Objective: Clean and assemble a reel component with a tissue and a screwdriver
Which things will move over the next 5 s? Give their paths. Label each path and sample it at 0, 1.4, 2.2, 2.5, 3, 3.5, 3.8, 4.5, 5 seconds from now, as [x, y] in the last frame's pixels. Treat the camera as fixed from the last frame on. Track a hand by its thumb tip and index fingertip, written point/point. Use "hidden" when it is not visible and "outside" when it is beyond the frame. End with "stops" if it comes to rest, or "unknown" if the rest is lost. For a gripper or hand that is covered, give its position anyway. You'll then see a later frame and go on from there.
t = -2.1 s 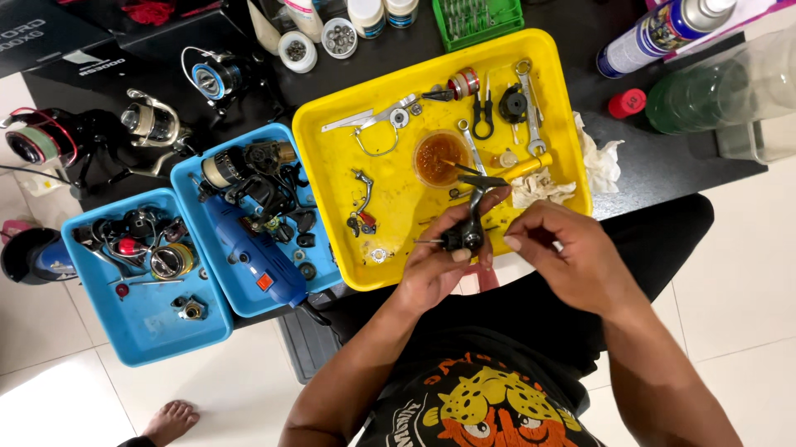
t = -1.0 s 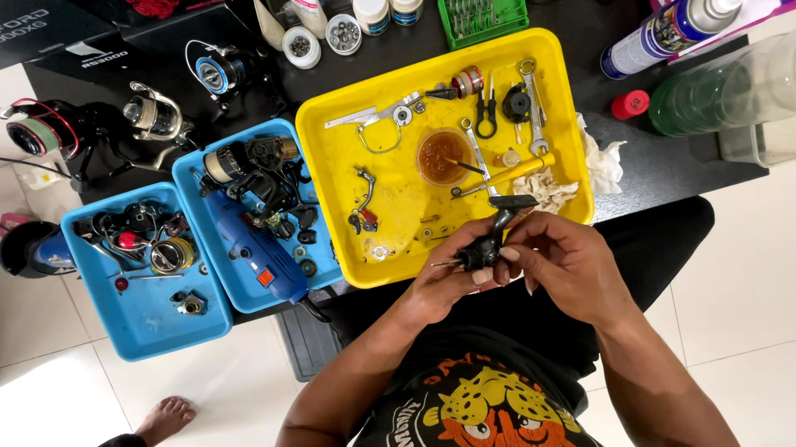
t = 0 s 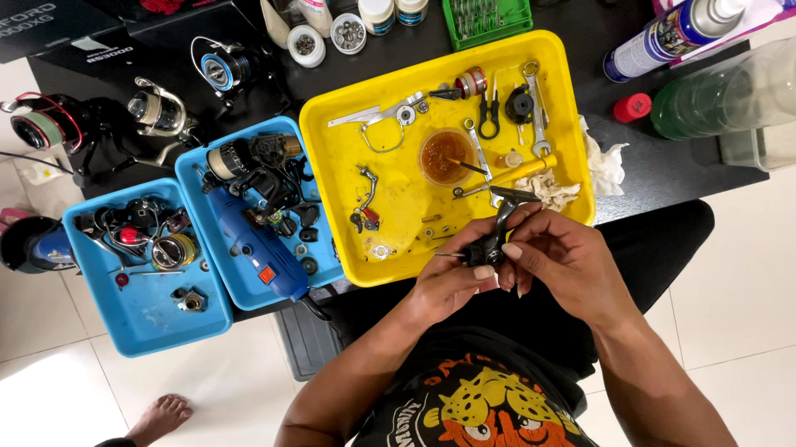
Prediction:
black fishing reel body: [489, 248] [487, 245] [491, 245] [488, 245] [483, 246] [484, 243] [469, 233] [390, 214] [350, 207]
left hand: [485, 278]/[512, 228] [480, 270]/[508, 219] [485, 263]/[520, 209] [481, 266]/[511, 215] [477, 267]/[506, 215] [474, 260]/[511, 209] [454, 248]/[494, 194] [389, 230]/[397, 177] [346, 224]/[353, 171]
right hand: [505, 249]/[506, 247] [498, 243]/[503, 245] [508, 245]/[510, 247] [501, 242]/[505, 248] [491, 242]/[499, 246] [509, 240]/[508, 244] [552, 209]/[533, 219] [564, 190]/[559, 188] [555, 195]/[555, 186]

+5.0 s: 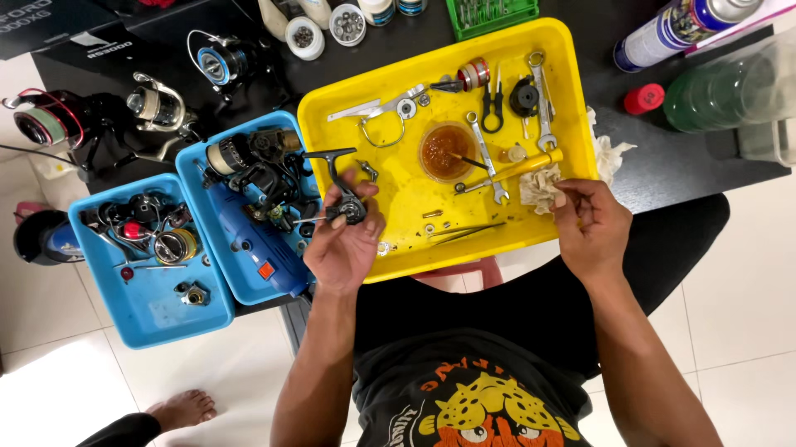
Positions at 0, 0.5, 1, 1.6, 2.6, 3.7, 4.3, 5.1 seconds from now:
black fishing reel body: [348, 205] [343, 202] [338, 213] [337, 210] [436, 212] [436, 237] [442, 242] [452, 253]
yellow-handled screwdriver: [511, 171] [511, 171] [511, 171] [511, 171] [509, 189] [517, 253] [524, 255] [529, 260]
left hand: [344, 222]/[351, 169] [338, 220]/[344, 167] [335, 227]/[339, 180] [336, 225]/[337, 179] [426, 234]/[446, 178] [446, 267]/[451, 201] [452, 273]/[458, 206] [472, 276]/[478, 223]
right hand: [561, 193]/[561, 184] [551, 190]/[551, 184] [551, 197]/[552, 189] [562, 190]/[559, 189] [523, 187]/[528, 187] [534, 264]/[536, 245] [538, 265]/[539, 246] [535, 268]/[547, 256]

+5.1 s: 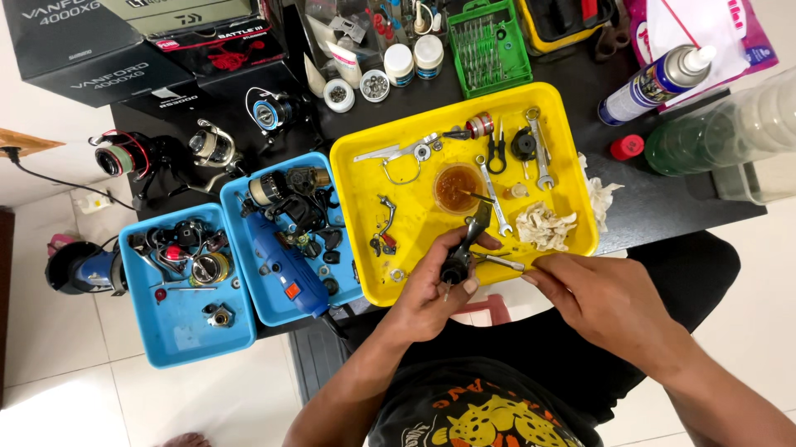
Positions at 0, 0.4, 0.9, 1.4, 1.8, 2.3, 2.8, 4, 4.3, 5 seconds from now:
black fishing reel body: [459, 258] [458, 253] [445, 249] [443, 250] [445, 249] [443, 249] [448, 252] stops
yellow-handled screwdriver: [525, 268] [523, 265] [513, 257] [514, 264] [512, 262] [511, 265] [513, 270] [516, 272] [516, 270] [506, 272]
left hand: [476, 277]/[480, 233] [475, 271]/[480, 231] [462, 265]/[464, 223] [455, 266]/[464, 222] [455, 265]/[463, 221] [456, 265]/[465, 222] [460, 266]/[468, 228] [463, 271]/[474, 230] [462, 268]/[474, 229] [458, 264]/[471, 232]
right hand: [531, 278]/[541, 269] [529, 277]/[539, 268] [537, 270]/[530, 256] [531, 284]/[541, 270] [525, 285]/[538, 267] [526, 282]/[536, 271] [528, 281]/[530, 277] [531, 279]/[531, 277] [531, 285]/[531, 269] [524, 293]/[512, 268]

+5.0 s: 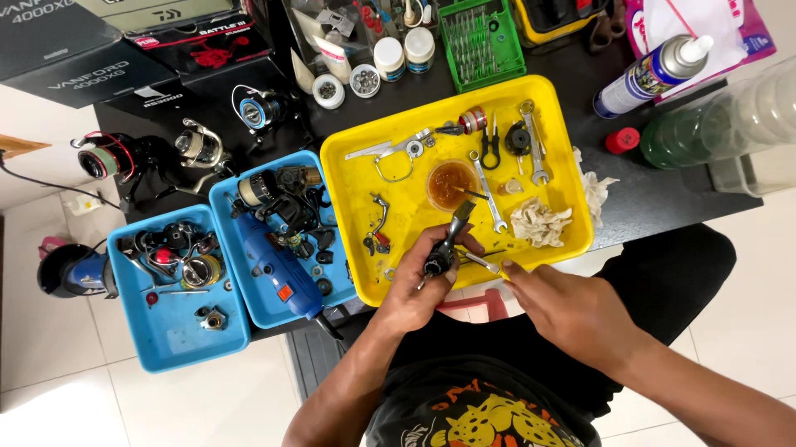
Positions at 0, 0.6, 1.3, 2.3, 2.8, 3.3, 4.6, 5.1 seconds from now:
black fishing reel body: [442, 255] [439, 259] [443, 259] [441, 260] [437, 259] [438, 253] [425, 237] [430, 242]
yellow-handled screwdriver: [501, 272] [501, 276] [507, 278] [503, 280] [501, 277] [495, 262] [507, 244] [508, 244]
left hand: [452, 265]/[465, 232] [453, 274]/[467, 237] [455, 271]/[470, 234] [454, 280]/[472, 242] [450, 278]/[468, 240] [447, 268]/[463, 232] [407, 243]/[433, 195] [413, 247]/[440, 199]
right hand: [519, 292]/[507, 267] [507, 284]/[501, 282] [508, 287]/[498, 284] [512, 284]/[494, 291] [506, 284]/[495, 270] [522, 272]/[506, 257] [518, 247]/[516, 237] [518, 249]/[516, 242]

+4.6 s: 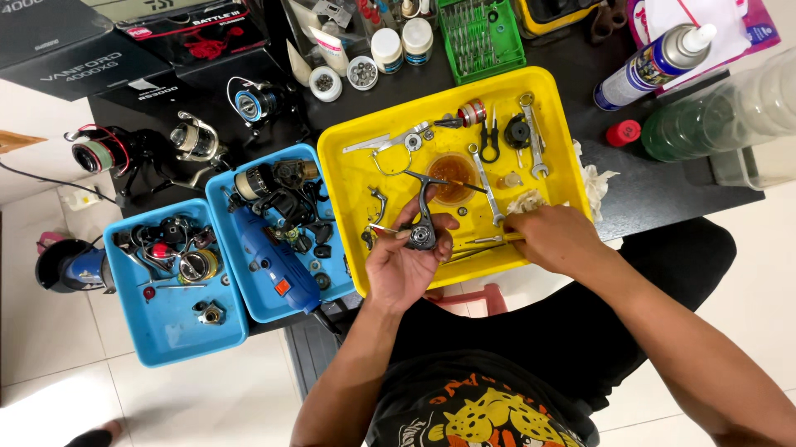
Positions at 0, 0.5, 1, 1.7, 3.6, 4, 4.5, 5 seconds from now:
black fishing reel body: [423, 231] [428, 236] [437, 236] [481, 235] [547, 260] [536, 248] [483, 205] [491, 208]
yellow-handled screwdriver: [506, 238] [506, 239] [532, 231] [535, 289] [631, 369] [615, 315] [527, 313] [609, 194]
left hand: [405, 237]/[431, 189] [410, 241]/[438, 193] [421, 246]/[448, 194] [463, 249]/[479, 186] [512, 269]/[572, 202] [502, 247]/[554, 190] [458, 203]/[497, 167] [466, 210]/[507, 171]
right hand: [516, 241]/[515, 232] [517, 243]/[515, 237] [527, 240]/[525, 225] [497, 261]/[495, 256] [608, 316]/[599, 311] [570, 283]/[580, 274] [526, 279]/[514, 256] [600, 195]/[603, 177]

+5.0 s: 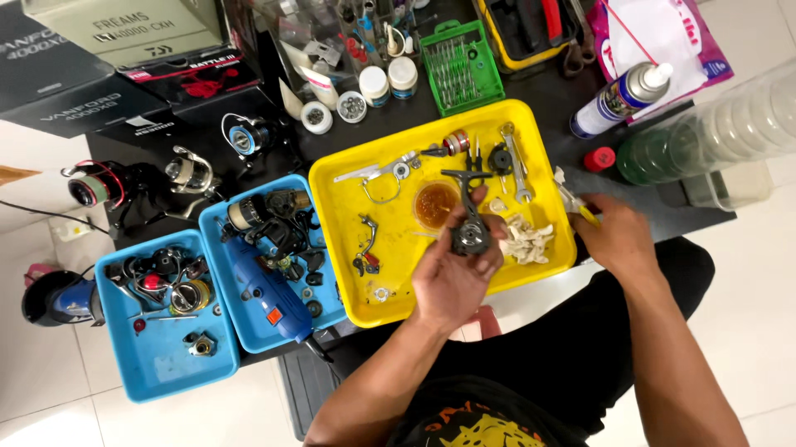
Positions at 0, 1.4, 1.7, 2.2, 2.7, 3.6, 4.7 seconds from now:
black fishing reel body: [470, 230] [488, 233] [487, 234] [492, 240] [490, 245] [492, 253] [481, 241]
yellow-handled screwdriver: [586, 214] [515, 327] [518, 332] [594, 308] [570, 370] [513, 347] [489, 334]
crumpled white tissue: [567, 196] [509, 265] [506, 268] [538, 280] [530, 314] [510, 289] [498, 274]
left hand: [446, 233]/[484, 195] [467, 240]/[492, 204] [466, 242]/[489, 205] [469, 250]/[500, 207] [463, 254]/[495, 209] [473, 277]/[491, 216] [462, 262]/[482, 214]
right hand: [577, 215]/[580, 198] [513, 296]/[498, 267] [518, 306]/[504, 278] [521, 298]/[529, 275] [521, 322]/[520, 309] [503, 300]/[507, 289] [502, 304]/[496, 282]

